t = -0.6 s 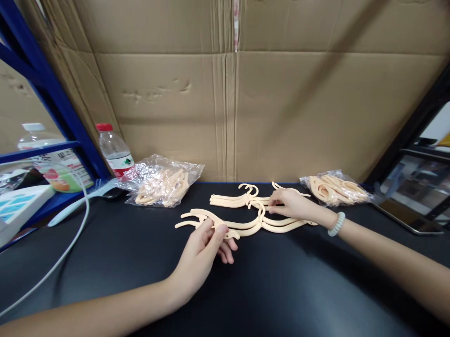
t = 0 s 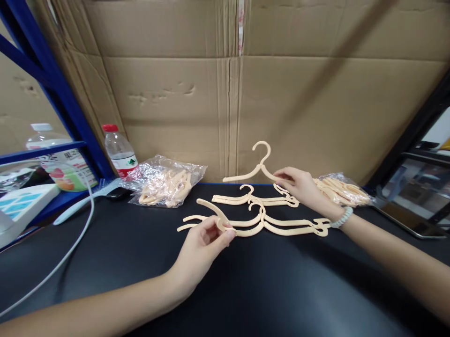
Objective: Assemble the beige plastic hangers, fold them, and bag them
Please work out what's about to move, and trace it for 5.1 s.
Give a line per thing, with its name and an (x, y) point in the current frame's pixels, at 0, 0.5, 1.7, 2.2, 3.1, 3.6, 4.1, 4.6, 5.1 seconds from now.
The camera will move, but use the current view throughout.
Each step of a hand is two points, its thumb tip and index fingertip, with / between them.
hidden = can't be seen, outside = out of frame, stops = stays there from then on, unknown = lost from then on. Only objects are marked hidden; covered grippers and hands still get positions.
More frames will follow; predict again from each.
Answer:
beige plastic hanger: (261, 166) (290, 205) (290, 224) (287, 233) (278, 199) (271, 205) (260, 232) (262, 222) (260, 216)
beige hanger end piece: (219, 215) (202, 206) (211, 214) (208, 213) (200, 211) (194, 235) (189, 273) (198, 224) (200, 220)
left hand: (237, 229)/(230, 235) (219, 210)/(216, 216) (226, 228)/(219, 230) (220, 232)/(212, 230) (237, 254)/(229, 255) (248, 310)/(273, 318) (251, 320)/(267, 273) (242, 282)/(245, 235) (240, 268)/(241, 229)
right hand: (276, 180)/(274, 179) (301, 215)/(293, 211) (303, 226)/(294, 225) (308, 235)/(294, 233) (295, 226)/(287, 217) (294, 228)/(286, 225) (287, 240)/(283, 246) (292, 230)/(283, 234) (292, 223)/(283, 223)

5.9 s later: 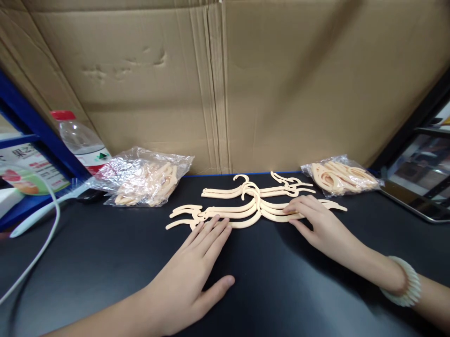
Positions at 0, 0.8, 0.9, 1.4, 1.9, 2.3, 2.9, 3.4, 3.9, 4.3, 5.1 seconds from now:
beige hanger end piece: (291, 181) (291, 181) (291, 181) (291, 181) (291, 181) (291, 181) (287, 180) (289, 175) (257, 182) (230, 233) (207, 222)
left hand: (230, 274)/(235, 228) (227, 273)/(238, 234) (227, 273)/(238, 234) (227, 273)/(239, 235) (227, 273)/(239, 235) (227, 272)/(239, 236) (225, 272)/(239, 236) (224, 274)/(238, 238) (226, 248)/(238, 234) (228, 253)/(231, 247) (224, 243)/(220, 233)
right hand: (292, 216)/(285, 216) (290, 220)/(283, 226) (290, 220)/(283, 226) (291, 221)/(284, 227) (291, 220)/(284, 226) (304, 184)/(298, 184) (285, 178)/(287, 178) (285, 171)/(287, 173) (250, 198)/(252, 192) (224, 234)/(224, 229) (269, 186)/(269, 190)

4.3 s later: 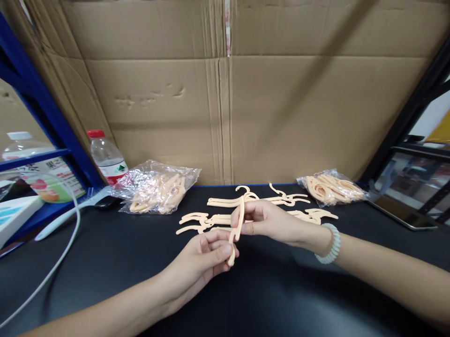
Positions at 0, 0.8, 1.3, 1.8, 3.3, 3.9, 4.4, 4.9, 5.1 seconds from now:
beige plastic hanger: (247, 198) (246, 194) (258, 160) (282, 193) (280, 225) (272, 198) (260, 213) (262, 224) (262, 225)
beige hanger end piece: (237, 232) (217, 224) (210, 222) (200, 214) (197, 220) (186, 228) (197, 240) (196, 237) (196, 232)
left hand: (237, 247)/(238, 244) (233, 239)/(228, 233) (230, 235)/(227, 234) (218, 219)/(217, 223) (218, 224)/(206, 231) (217, 223)/(211, 229) (237, 298)/(256, 287) (237, 294)/(246, 261) (237, 295)/(245, 259)
right hand: (234, 230)/(233, 228) (269, 196)/(269, 199) (281, 175)/(281, 176) (301, 211)/(296, 208) (300, 228)/(296, 225) (298, 226)/(291, 218) (287, 230)/(283, 233) (290, 229)/(284, 233) (292, 227)/(284, 230)

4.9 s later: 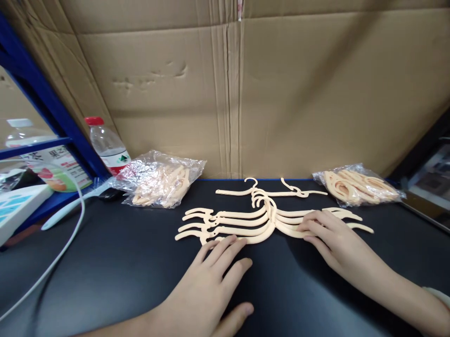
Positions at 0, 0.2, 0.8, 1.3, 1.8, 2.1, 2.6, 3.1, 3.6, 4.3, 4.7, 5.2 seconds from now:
beige hanger end piece: (199, 235) (200, 230) (201, 219) stops
beige hanger end piece: (294, 189) (294, 189) (294, 189) (294, 189) (294, 189) (294, 189) (294, 189) (294, 188) (292, 185) (290, 183) (254, 187) (228, 232)
left hand: (244, 307)/(255, 267) (244, 307)/(254, 265) (239, 282)/(251, 250) (240, 294)/(266, 275) (239, 292)/(259, 273) (240, 292)/(260, 274) (239, 291)/(260, 275) (239, 294)/(261, 278) (238, 295)/(265, 280) (239, 294)/(263, 279) (246, 258)/(248, 234) (241, 242)/(242, 250)
right hand: (307, 233)/(299, 236) (309, 230)/(299, 233) (309, 225)/(299, 227) (305, 251)/(293, 257) (304, 250)/(293, 255) (304, 249)/(293, 255) (308, 184)/(302, 185) (287, 185)/(291, 185) (286, 180)/(289, 180) (285, 183)/(287, 183) (252, 194)/(253, 195) (270, 188)/(267, 190)

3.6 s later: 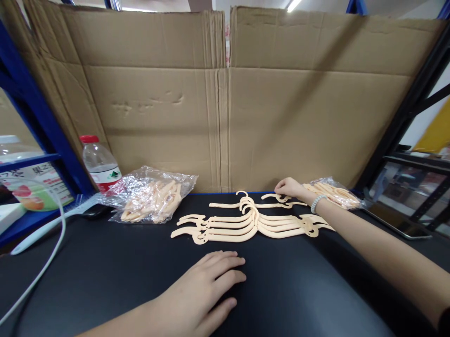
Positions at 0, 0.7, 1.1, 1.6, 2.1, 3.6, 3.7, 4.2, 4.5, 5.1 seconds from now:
beige plastic hanger: (245, 201) (245, 201) (245, 201) (245, 201) (244, 200) (272, 211) (272, 212) (275, 215) stops
beige hanger end piece: (277, 198) (274, 196) (242, 199) (219, 240) (211, 234) (189, 217) (188, 217) (191, 222) (194, 223) (189, 223)
left hand: (229, 302)/(253, 284) (230, 301)/(252, 284) (236, 264)/(238, 242) (231, 248)/(233, 258) (227, 246)/(222, 250) (209, 226)/(207, 229) (210, 225)/(206, 229) (213, 230)/(207, 220) (214, 233)/(209, 231) (215, 233)/(201, 231)
right hand: (272, 192)/(274, 192) (270, 196)/(272, 195) (240, 206)/(242, 206) (256, 200)/(254, 202) (268, 201)/(269, 203) (296, 220)/(293, 218) (295, 223)/(292, 220) stops

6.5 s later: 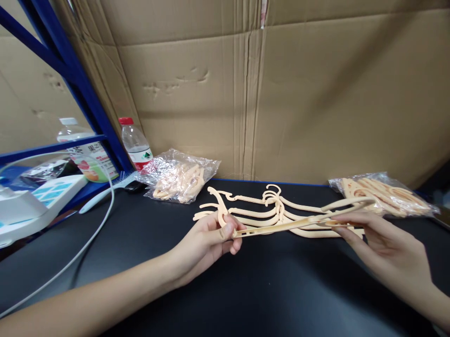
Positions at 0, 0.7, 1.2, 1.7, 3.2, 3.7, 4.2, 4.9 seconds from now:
beige plastic hanger: (283, 217) (283, 217) (283, 217) (283, 217) (283, 217) (288, 215) (290, 203) (274, 197)
beige plastic hanger: (285, 227) (285, 227) (285, 227) (285, 227) (285, 227) (289, 220) (289, 207) (273, 201)
beige plastic hanger: (316, 220) (319, 227) (310, 222) (300, 210) (287, 230) (286, 225) (286, 211) (270, 205)
beige plastic hanger: (278, 199) (278, 199) (278, 199) (278, 199) (278, 199) (278, 199) (285, 192) (272, 189)
beige plastic hanger: (281, 211) (281, 211) (281, 211) (281, 211) (281, 211) (287, 209) (288, 198) (273, 194)
beige hanger end piece: hidden hidden hidden hidden (215, 218) (217, 213) (225, 201) (210, 203)
beige hanger end piece: (222, 209) (219, 209) (214, 210) (203, 219) (211, 236) (214, 217) (221, 204) (207, 206)
left hand: (239, 223)/(240, 232) (240, 229)/(229, 236) (241, 226)/(228, 229) (239, 225)/(224, 229) (255, 296)/(278, 250) (265, 251)/(265, 216) (270, 219)/(269, 200) (255, 213)/(253, 196)
right hand: (339, 228)/(335, 221) (339, 229)/(336, 222) (337, 233)/(332, 225) (336, 234)/(331, 227) (332, 241)/(323, 243) (305, 228)/(299, 208) (298, 215)/(299, 196) (281, 208)/(283, 191)

